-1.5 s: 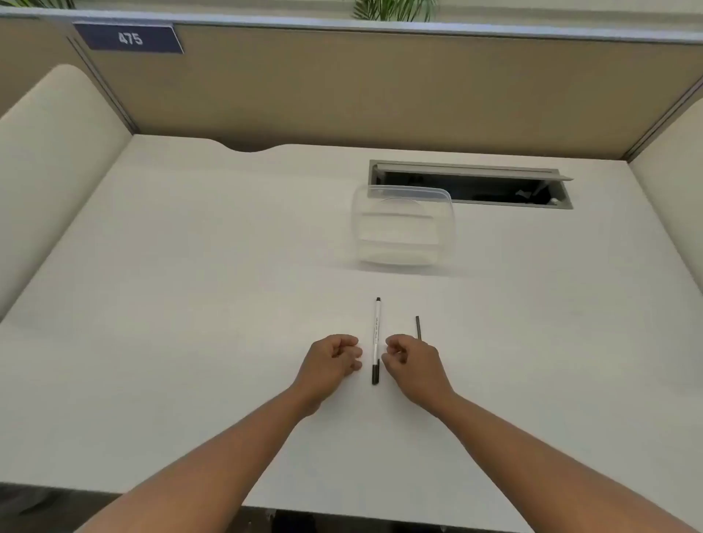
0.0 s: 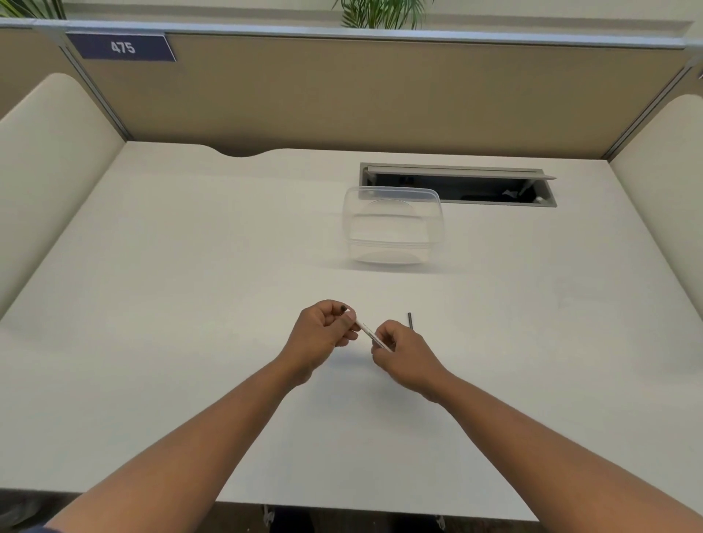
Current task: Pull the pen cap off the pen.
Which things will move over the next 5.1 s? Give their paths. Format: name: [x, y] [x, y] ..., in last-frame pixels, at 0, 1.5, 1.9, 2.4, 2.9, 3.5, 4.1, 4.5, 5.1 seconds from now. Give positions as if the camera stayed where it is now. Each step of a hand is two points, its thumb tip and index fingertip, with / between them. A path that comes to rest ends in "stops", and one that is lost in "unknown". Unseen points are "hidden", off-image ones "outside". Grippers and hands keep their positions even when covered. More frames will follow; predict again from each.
white pen with black cap: [379, 342] [414, 350] [417, 352] [417, 346] [388, 343] [366, 353] [340, 330] stops
short black pen end cap: [345, 310] hidden hidden hidden hidden hidden hidden hidden [396, 335]
left hand: [352, 314]/[355, 318] [362, 349]/[348, 358] [365, 349]/[344, 357] [364, 337]/[358, 349] [364, 327]/[365, 330] [364, 307]/[371, 309] [375, 330]/[378, 328] [378, 330]/[385, 335] [375, 330]/[387, 333]
right hand: [377, 351]/[376, 347] [373, 348]/[383, 364] [387, 357]/[383, 365] [375, 340]/[387, 353] [375, 339]/[378, 345] [373, 332]/[377, 333] [387, 323]/[386, 332] [388, 334]/[389, 340] [396, 338]/[394, 343]

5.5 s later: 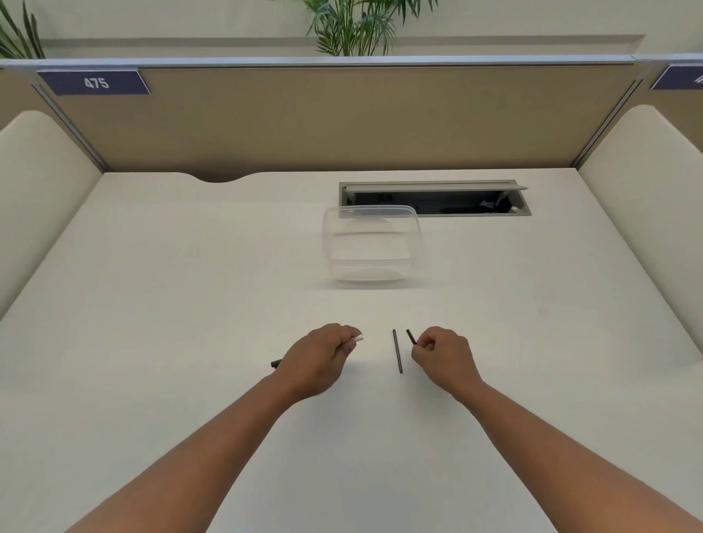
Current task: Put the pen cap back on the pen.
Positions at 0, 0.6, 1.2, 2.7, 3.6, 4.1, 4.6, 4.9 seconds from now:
white pen with black cap: [319, 351] [330, 336] [333, 350] [375, 309] [376, 325] [380, 328] [376, 326] [378, 321]
left hand: [351, 339]/[359, 340] [341, 316]/[354, 315] [336, 310]/[347, 310] [321, 385]/[336, 311] stops
right hand: [419, 351]/[419, 355] [422, 349]/[427, 354] [417, 349]/[424, 347] [371, 310]/[371, 310] [368, 325]/[380, 330] [371, 331]/[375, 333] [372, 333]/[374, 337] [372, 326]/[375, 331]

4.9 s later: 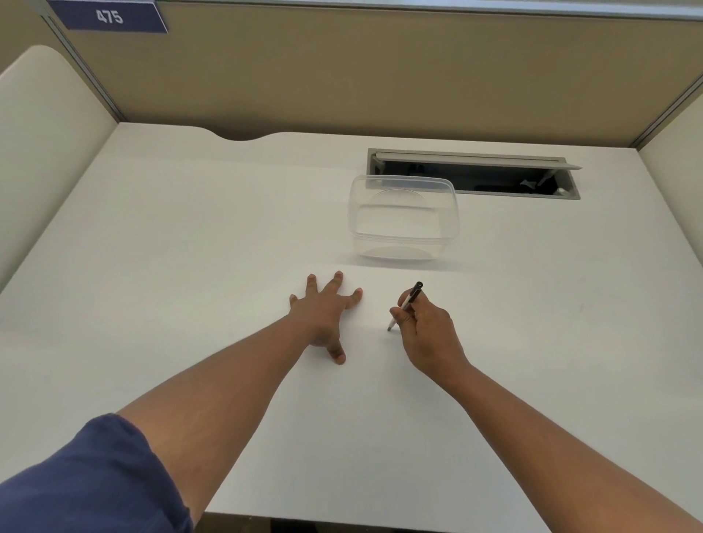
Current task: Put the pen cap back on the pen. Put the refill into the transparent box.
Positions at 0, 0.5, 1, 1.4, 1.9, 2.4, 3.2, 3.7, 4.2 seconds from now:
white pen with black cap: [406, 304] [414, 299] [411, 300] [410, 300] [367, 292] [364, 303] [347, 315] [347, 313] [359, 287]
dark blue refill: [390, 329] [392, 328] [396, 330] hidden hidden hidden [410, 330] [413, 290] [407, 216]
left hand: [339, 364]/[357, 288] [339, 363]/[357, 288] [396, 338]/[399, 306] [398, 326]/[405, 329] [401, 325]/[396, 321] [402, 332]/[383, 342] [349, 322]/[369, 315] [355, 316]/[370, 311] [364, 288]/[384, 281]
right hand: [399, 309]/[402, 314] [405, 302]/[408, 305] [404, 303]/[409, 307] [404, 309]/[405, 307] [395, 336]/[397, 330] [401, 328]/[401, 337] [418, 329]/[412, 333] [419, 288]/[415, 295] [416, 214]/[408, 221]

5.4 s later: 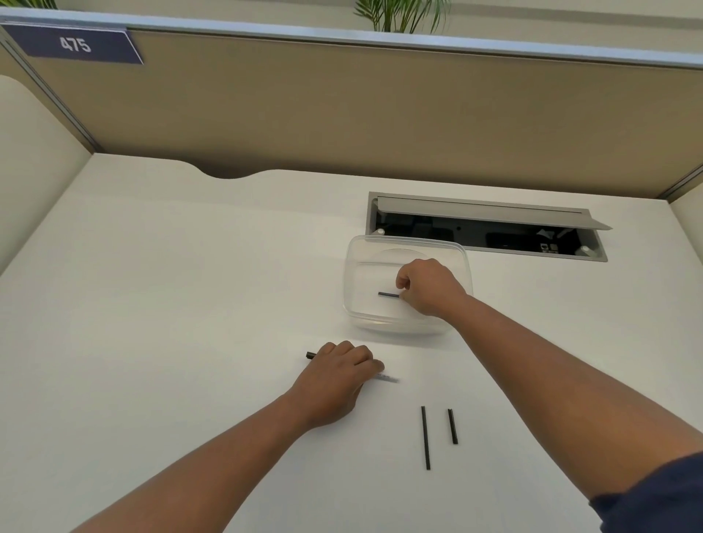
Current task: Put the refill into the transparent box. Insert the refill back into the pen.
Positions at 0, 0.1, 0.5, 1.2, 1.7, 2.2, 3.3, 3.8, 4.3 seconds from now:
white pen with black cap: [353, 368] [352, 368] [350, 378] [338, 441] [340, 454] [341, 459] stops
left hand: [358, 374]/[378, 366] [357, 374]/[378, 365] [362, 382]/[380, 376] [351, 441]/[370, 430] [352, 453]/[369, 439] [355, 454]/[370, 442] [358, 454]/[373, 446] [356, 446]/[369, 440] [354, 442]/[361, 446]
right hand: [409, 291]/[401, 289] [407, 289]/[400, 286] [410, 325]/[405, 322] [438, 443]/[438, 447] [439, 465]/[428, 456] [422, 444]/[424, 440] [425, 440]/[433, 437] [415, 450]/[417, 429] [456, 445]/[460, 431]

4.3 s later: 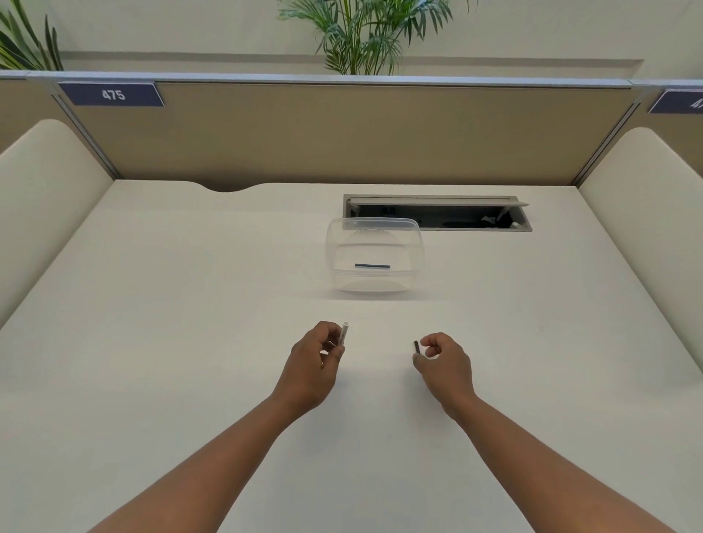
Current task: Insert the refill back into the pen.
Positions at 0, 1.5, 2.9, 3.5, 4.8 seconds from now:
short black pen end cap: [418, 349] [377, 332] [380, 348] hidden hidden
left hand: [339, 347]/[343, 344] [340, 348]/[350, 341] [355, 352]/[363, 356] [358, 351]/[353, 367] [367, 348]/[370, 353]
right hand: [419, 358]/[421, 347] [386, 339]/[381, 336] [383, 352]/[376, 350] [383, 351]/[380, 358] [390, 352]/[389, 358]

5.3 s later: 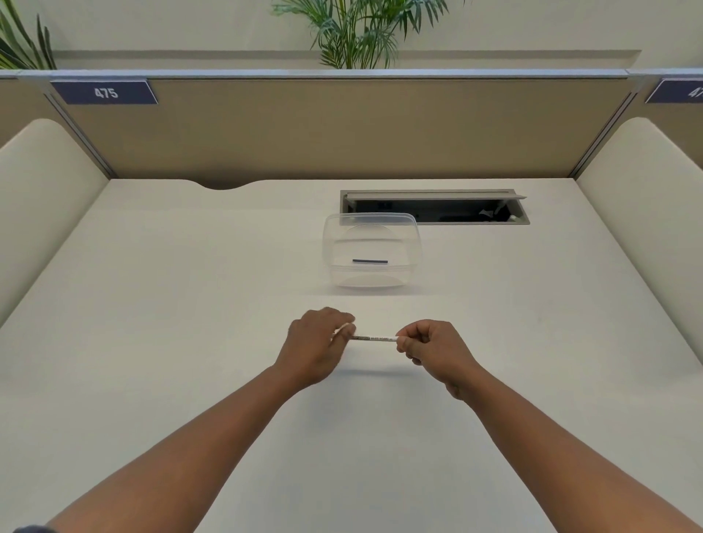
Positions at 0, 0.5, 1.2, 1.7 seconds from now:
white pen with black cap: [358, 339] [365, 328] [372, 337] [372, 337]
left hand: [345, 323]/[349, 319] [330, 321]/[337, 324] [340, 340]/[345, 335] [339, 341]/[344, 336]
right hand: [401, 342]/[400, 345] [409, 332]/[408, 331] [413, 341]/[407, 339] [410, 341]/[404, 336]

